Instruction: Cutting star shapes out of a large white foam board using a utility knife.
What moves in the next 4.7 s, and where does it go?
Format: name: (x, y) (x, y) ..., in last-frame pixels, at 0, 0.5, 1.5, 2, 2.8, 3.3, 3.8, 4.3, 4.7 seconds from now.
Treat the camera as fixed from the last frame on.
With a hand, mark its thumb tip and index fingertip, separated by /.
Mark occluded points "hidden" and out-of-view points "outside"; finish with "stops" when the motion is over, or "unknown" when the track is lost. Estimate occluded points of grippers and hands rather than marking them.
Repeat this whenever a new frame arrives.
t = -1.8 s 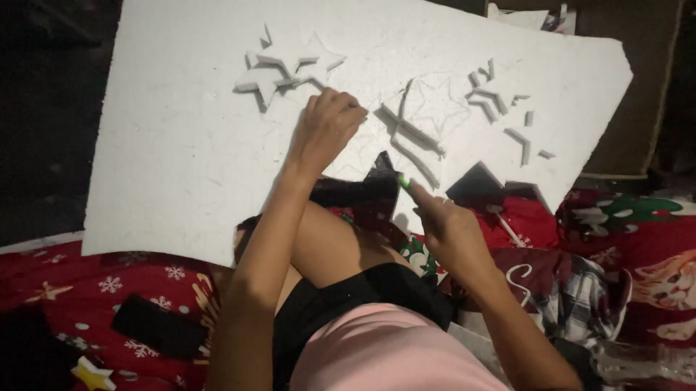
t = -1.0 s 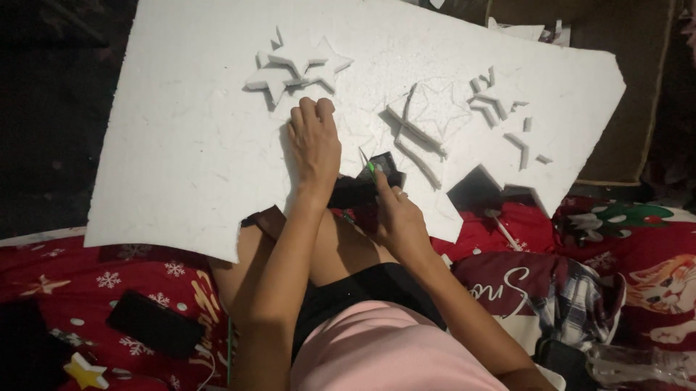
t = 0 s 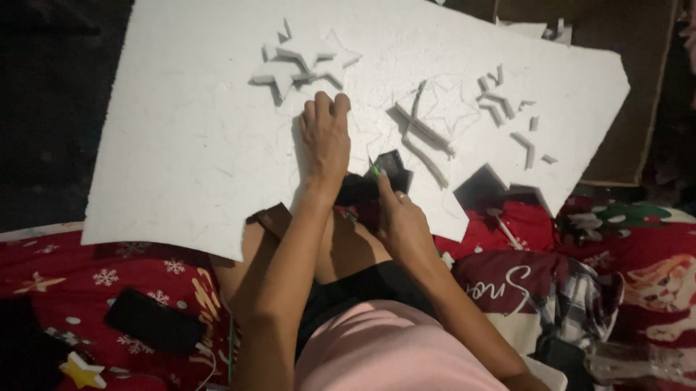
green utility knife: (376, 171) (381, 181) (378, 178) (377, 179) (378, 184) (416, 191) (405, 166) (387, 160) (382, 163)
left hand: (337, 113)/(345, 115) (339, 111)/(347, 115) (356, 111)/(370, 118) (357, 111)/(368, 117) (357, 111)/(369, 116) (358, 128)/(374, 115) (331, 144)/(337, 122) (352, 135)/(357, 111) (355, 135)/(360, 110)
right hand: (384, 208)/(382, 175) (388, 230)/(386, 182) (394, 208)/(385, 180) (392, 211)/(383, 178) (391, 218)/(383, 184) (430, 215)/(421, 200) (401, 184)/(402, 170) (394, 191)/(392, 158) (390, 195)/(386, 162)

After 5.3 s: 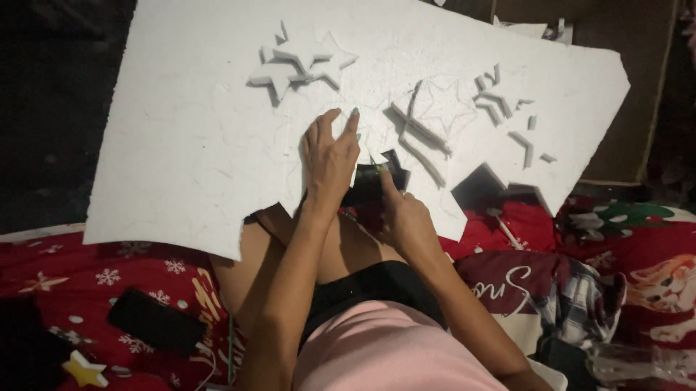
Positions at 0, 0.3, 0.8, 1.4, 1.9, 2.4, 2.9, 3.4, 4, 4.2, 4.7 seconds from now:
green utility knife: (380, 169) (379, 169) (380, 176) (390, 186) (375, 174) (376, 171) (371, 170) (379, 176) (381, 177) (384, 177) (406, 177)
right hand: (382, 223)/(383, 170) (383, 222)/(382, 172) (377, 232)/(383, 176) (402, 221)/(396, 185) (394, 205)/(384, 176) (399, 201)/(385, 172) (397, 202)/(380, 170) (405, 204)/(388, 179) (410, 205)/(391, 182) (407, 204)/(390, 180) (415, 213)/(411, 175)

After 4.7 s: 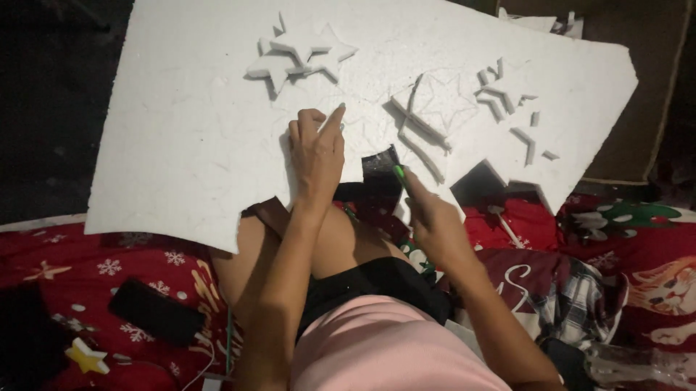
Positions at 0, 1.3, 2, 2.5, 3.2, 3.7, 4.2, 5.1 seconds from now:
green utility knife: (399, 173) (373, 158) (374, 166) (373, 170) (373, 174) (404, 166) (418, 144) (429, 122)
left hand: (335, 132)/(343, 111) (331, 133)/(330, 109) (330, 131)/(331, 107) (335, 132)/(332, 108) (334, 135)/(331, 110) (337, 140)/(328, 116) (351, 139)/(333, 132) (348, 144)/(345, 148)
right hand: (407, 208)/(404, 170) (378, 206)/(379, 156) (384, 201)/(381, 167) (386, 198)/(379, 172) (387, 199)/(379, 179) (406, 191)/(405, 168) (402, 160)/(410, 148) (397, 150)/(402, 134)

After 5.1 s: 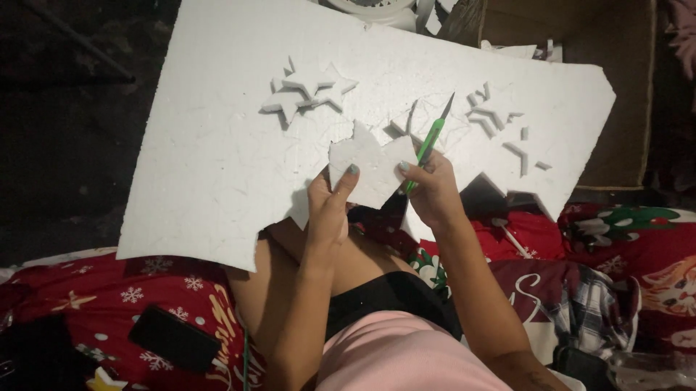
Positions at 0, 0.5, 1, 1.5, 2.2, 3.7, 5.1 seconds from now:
green utility knife: (430, 141) (417, 163) (384, 169) (380, 165) (373, 163) (393, 177) (372, 175)
white foam star piece: (370, 168) (355, 155) (350, 149) stops
left hand: (357, 163)/(354, 167) (351, 154)/(342, 156) (355, 156)/(335, 155) (358, 154)/(342, 163) (356, 153)/(343, 164) (350, 150)/(337, 154) (350, 153)/(336, 154)
right hand: (402, 167)/(406, 153) (403, 182)/(400, 160) (386, 193)/(384, 168) (381, 194)/(378, 164) (381, 185)/(372, 161) (405, 204)/(397, 175) (388, 211)/(381, 179)

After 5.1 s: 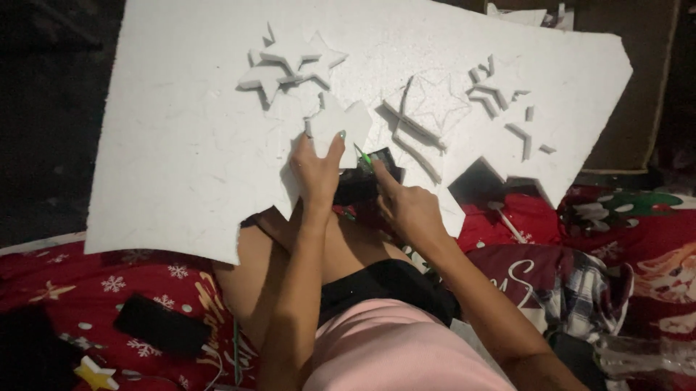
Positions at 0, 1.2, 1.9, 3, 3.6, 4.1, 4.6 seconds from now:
green utility knife: (367, 160) (380, 179) (372, 171) (362, 164) (408, 154) (419, 114) (419, 114)
white foam star piece: (338, 129) (333, 129) (346, 135) (342, 133) (322, 121) (341, 144) (354, 151)
angular white foam offcut: hidden hidden hidden hidden hidden (371, 119) (407, 117)
left hand: (343, 136)/(328, 137) (337, 134)/(323, 130) (347, 132)/(321, 132) (342, 132)/(319, 131) (308, 119)/(294, 110) (332, 146)/(312, 138) (340, 147)/(339, 138)
right hand: (383, 198)/(377, 164) (393, 216)/(386, 182) (391, 200)/(380, 168) (386, 205)/(372, 163) (419, 193)/(406, 155) (361, 137)/(373, 111) (399, 135)/(405, 120)

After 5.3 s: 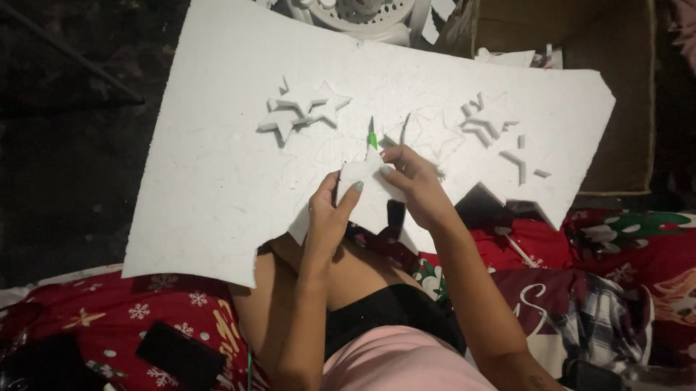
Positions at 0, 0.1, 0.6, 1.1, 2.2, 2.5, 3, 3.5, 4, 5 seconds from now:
white foam star piece: (370, 190) (369, 190) (369, 192) (352, 192) (384, 173) (393, 181) (416, 176) (412, 155) (428, 157) (390, 133)
white foam wedge offcut: hidden hidden hidden hidden (360, 168) (368, 167) (349, 164) (371, 166) (369, 175) (341, 185)
left hand: (362, 183)/(359, 175) (357, 182)/(359, 175) (355, 183)/(358, 175) (336, 184)/(343, 172) (372, 168)/(361, 164) (367, 160)/(375, 160) (345, 154)/(353, 151) (395, 172)/(388, 162) (377, 181)/(372, 171) (353, 194)/(345, 176)
right hand: (381, 174)/(381, 159) (381, 174)/(382, 160) (384, 169)/(382, 162) (391, 160)/(390, 145) (389, 181)/(390, 148) (399, 185)/(395, 154) (425, 174)/(422, 149) (418, 160)/(427, 142) (434, 154)/(438, 139) (396, 138)/(408, 123)

